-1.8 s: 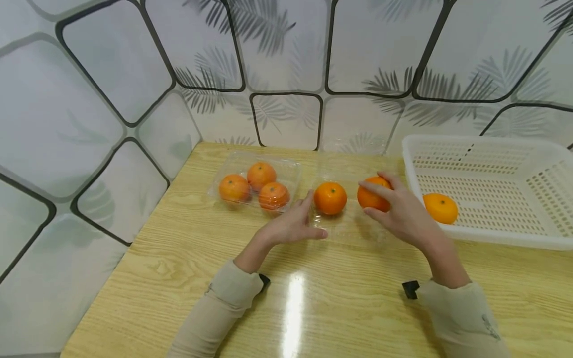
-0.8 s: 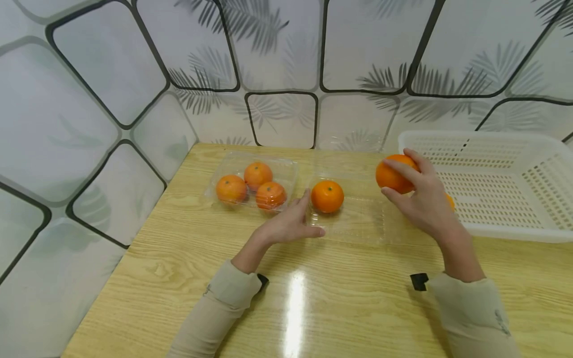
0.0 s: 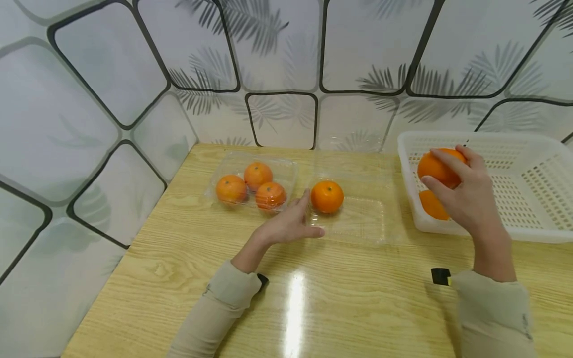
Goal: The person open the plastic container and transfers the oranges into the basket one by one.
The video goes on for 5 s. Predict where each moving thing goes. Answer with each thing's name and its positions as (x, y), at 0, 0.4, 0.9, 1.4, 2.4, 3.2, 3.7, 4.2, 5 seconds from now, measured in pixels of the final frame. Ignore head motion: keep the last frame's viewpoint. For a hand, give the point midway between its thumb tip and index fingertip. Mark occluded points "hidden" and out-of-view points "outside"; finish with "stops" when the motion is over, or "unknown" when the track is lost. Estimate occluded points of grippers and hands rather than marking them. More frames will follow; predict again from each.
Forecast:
large orange: (441, 169) (458, 172) (472, 184) (479, 193) (475, 206) (474, 206) (481, 208) stops
right hand: (427, 166) (445, 167) (460, 174) (470, 185) (459, 199) (460, 195) (460, 182) (463, 172) (444, 164)

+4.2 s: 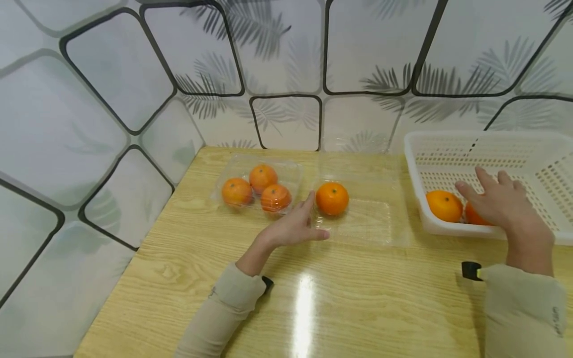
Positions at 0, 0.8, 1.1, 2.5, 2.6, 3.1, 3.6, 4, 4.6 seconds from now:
right hand: (471, 173) (450, 164) (429, 165) (344, 196) (341, 197) (330, 203) (324, 207) (321, 212) (319, 211)

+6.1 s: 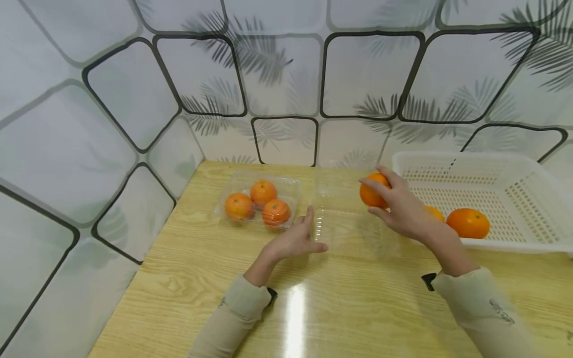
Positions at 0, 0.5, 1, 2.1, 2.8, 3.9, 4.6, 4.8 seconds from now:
round orange: (375, 191) (416, 166) (426, 176) (418, 189) stops
right hand: (365, 196) (403, 169) (414, 176) (406, 185) (410, 179) unknown

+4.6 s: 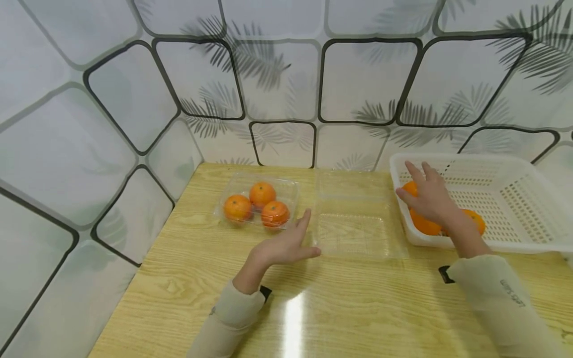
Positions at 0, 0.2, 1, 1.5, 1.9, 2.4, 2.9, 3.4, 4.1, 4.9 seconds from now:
clear plastic clamshell container with three oranges: (258, 203) (258, 203) (258, 203) (258, 203) (259, 203) (260, 205) (261, 206) (264, 206) (263, 208) (266, 214)
left hand: (314, 228) (309, 224) (256, 198) (231, 202) (234, 208) (235, 210) (235, 209) (236, 208) (231, 207) (229, 217)
right hand: (401, 175) (386, 179) (313, 216) (288, 219) (276, 219) (276, 221) (275, 221) (277, 223) (277, 225) (280, 228)

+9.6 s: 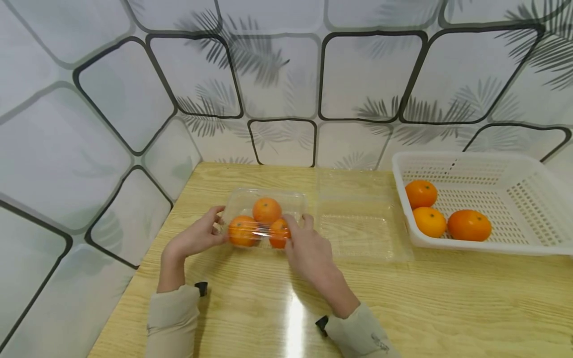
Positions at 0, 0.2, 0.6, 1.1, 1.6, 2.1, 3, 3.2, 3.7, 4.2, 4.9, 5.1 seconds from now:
right hand: (286, 228) (287, 226) (292, 214) (295, 187) (301, 176) (308, 176) (306, 183) (305, 184) (302, 189) (288, 203) (272, 222) (269, 222)

